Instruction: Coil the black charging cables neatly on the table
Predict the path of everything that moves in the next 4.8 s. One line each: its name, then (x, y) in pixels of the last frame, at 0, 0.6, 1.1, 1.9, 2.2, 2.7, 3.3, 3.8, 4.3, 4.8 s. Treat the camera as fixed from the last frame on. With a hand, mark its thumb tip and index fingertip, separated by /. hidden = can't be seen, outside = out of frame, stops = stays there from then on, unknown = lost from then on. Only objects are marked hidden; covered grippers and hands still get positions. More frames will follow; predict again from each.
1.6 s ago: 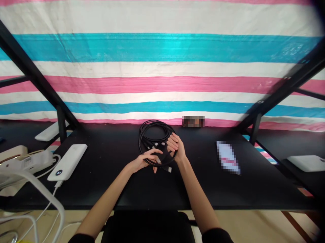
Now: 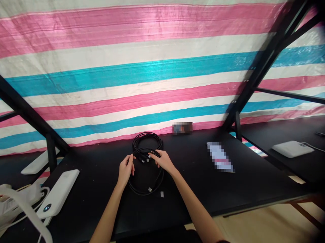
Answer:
coiled black cable: (146, 172) (146, 172) (146, 173) (146, 174) (146, 174) (148, 168) (152, 153) (146, 151) (145, 151) (147, 154)
left hand: (134, 155)/(136, 159) (134, 156)/(137, 161) (135, 157)/(135, 155) (135, 156)/(136, 158) (137, 156)/(137, 159) (136, 158)/(141, 159) (154, 167)/(157, 169) (139, 158)/(144, 166) (133, 158)/(134, 154) (136, 157)/(139, 161)
right hand: (150, 155)/(150, 157) (152, 154)/(150, 149) (152, 154)/(151, 150) (151, 155)/(150, 152) (150, 153)/(149, 153) (154, 148)/(153, 152) (164, 142)/(164, 145) (155, 150)/(154, 147) (157, 148)/(157, 146) (158, 147)/(159, 145)

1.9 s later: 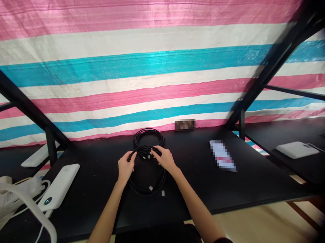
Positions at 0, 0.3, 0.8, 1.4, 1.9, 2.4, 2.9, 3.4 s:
coiled black cable: (147, 171) (147, 171) (149, 165) (154, 150) (147, 148) (146, 148) (148, 151) (150, 150)
left hand: (137, 153)/(137, 154) (138, 152)/(138, 155) (138, 155)/(142, 155) (156, 164)/(159, 166) (141, 155)/(145, 163) (134, 154)/(135, 151) (137, 153)/(140, 157) (146, 159)/(152, 161)
right hand: (152, 151)/(152, 149) (152, 149)/(150, 150) (156, 145)/(155, 148) (167, 139)/(166, 142) (157, 146)/(156, 144) (159, 145)/(159, 143) (160, 144)/(161, 141) (162, 142)/(162, 139)

